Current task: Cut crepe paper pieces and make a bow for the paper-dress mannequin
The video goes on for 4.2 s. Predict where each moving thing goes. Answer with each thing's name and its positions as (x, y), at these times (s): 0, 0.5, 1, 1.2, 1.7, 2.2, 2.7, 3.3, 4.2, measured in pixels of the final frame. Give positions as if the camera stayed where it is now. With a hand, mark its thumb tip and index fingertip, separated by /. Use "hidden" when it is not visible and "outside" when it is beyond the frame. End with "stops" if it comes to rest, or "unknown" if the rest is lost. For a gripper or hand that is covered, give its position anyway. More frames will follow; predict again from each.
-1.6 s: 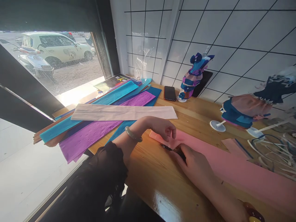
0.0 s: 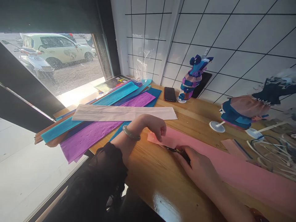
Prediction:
black and yellow thread snips: (179, 152) (174, 149) (172, 146) (172, 145) (172, 146) (171, 146) (168, 144) (166, 144) (163, 142)
salmon pink crepe paper sheet: (224, 165) (223, 165) (223, 165) (223, 164) (223, 165) (221, 164) (220, 164) (219, 163) (217, 162)
right hand: (177, 153)/(177, 150) (171, 150)/(173, 150) (168, 146)/(170, 148) (168, 146)/(169, 147) (168, 146)/(169, 147) (169, 146)/(170, 149) (165, 144)/(166, 145) (162, 143)/(164, 141) (161, 142)/(162, 141)

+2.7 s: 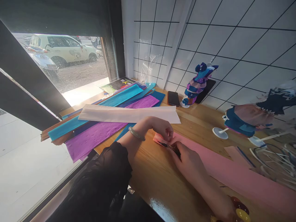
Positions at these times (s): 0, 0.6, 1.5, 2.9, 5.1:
black and yellow thread snips: (172, 148) (170, 147) (167, 146) (189, 190) (199, 194)
salmon pink crepe paper sheet: (224, 170) (223, 170) (221, 168) (229, 169) (218, 162)
narrow salmon pink crepe strip: hidden hidden hidden (192, 162) (233, 177)
left hand: (167, 141)/(169, 141) (167, 141)/(168, 141) (166, 140)/(168, 141) (169, 138)/(168, 139) (187, 143)/(181, 144)
right hand: (170, 148)/(170, 149) (167, 147)/(168, 145) (166, 145)/(167, 145) (210, 201)/(197, 187) outside

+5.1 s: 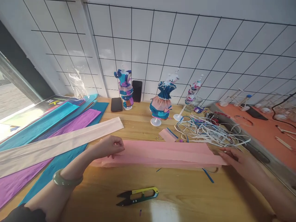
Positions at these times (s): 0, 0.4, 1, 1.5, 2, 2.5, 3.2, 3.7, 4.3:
narrow salmon pink crepe strip: (164, 158) (161, 157) (159, 159) (157, 161) (146, 160) (146, 160) (146, 160) (146, 160) hidden
pale pink folded crepe paper: (62, 142) (62, 142) (62, 142) (62, 142) (62, 142) (62, 142) (57, 146) (77, 135) (111, 158)
left hand: (124, 149)/(121, 152) (124, 148)/(120, 152) (119, 132)/(121, 132) (124, 136)/(126, 139) (128, 150)/(124, 147) (108, 130)/(107, 126) (96, 127)/(97, 126) (102, 121)/(108, 116) (141, 162)/(138, 157)
right hand: (220, 153)/(219, 153) (202, 148)/(197, 145) (151, 151)/(147, 152) (150, 152)/(145, 152) (154, 152)/(156, 156) (154, 152)/(152, 149) (154, 152)/(152, 151) (156, 147)/(154, 142) (161, 142)/(159, 144)

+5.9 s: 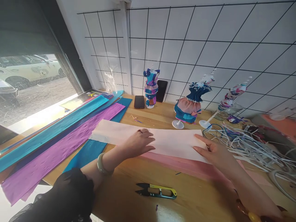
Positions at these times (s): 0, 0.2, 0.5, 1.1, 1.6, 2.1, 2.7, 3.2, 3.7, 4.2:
left hand: (153, 148)/(155, 141) (153, 152)/(155, 144) (153, 156)/(156, 141) (147, 144)/(152, 143) (152, 144)/(153, 143) (152, 140)/(152, 142) (154, 142)/(152, 142) (150, 145)/(153, 142) (148, 145)/(153, 142) (154, 150)/(154, 152)

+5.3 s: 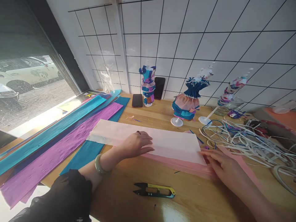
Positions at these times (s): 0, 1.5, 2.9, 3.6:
pale pink folded crepe paper: (146, 139) (154, 137) (150, 137) (149, 139)
left hand: (153, 150)/(153, 146) (140, 125)/(144, 126) (153, 154)/(158, 141) (155, 157)/(158, 146)
right hand: (207, 157)/(199, 154) (207, 148)/(207, 144) (199, 151)/(197, 152) (195, 159)/(190, 146)

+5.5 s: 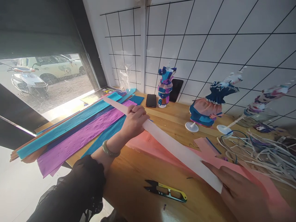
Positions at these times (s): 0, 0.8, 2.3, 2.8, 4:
pale pink folded crepe paper: (160, 136) (155, 148) (157, 146) (159, 151) (161, 153)
left hand: (144, 119)/(149, 119) (151, 124)/(155, 124) (172, 160)/(170, 156) (172, 181)/(164, 171) (171, 161)/(175, 143)

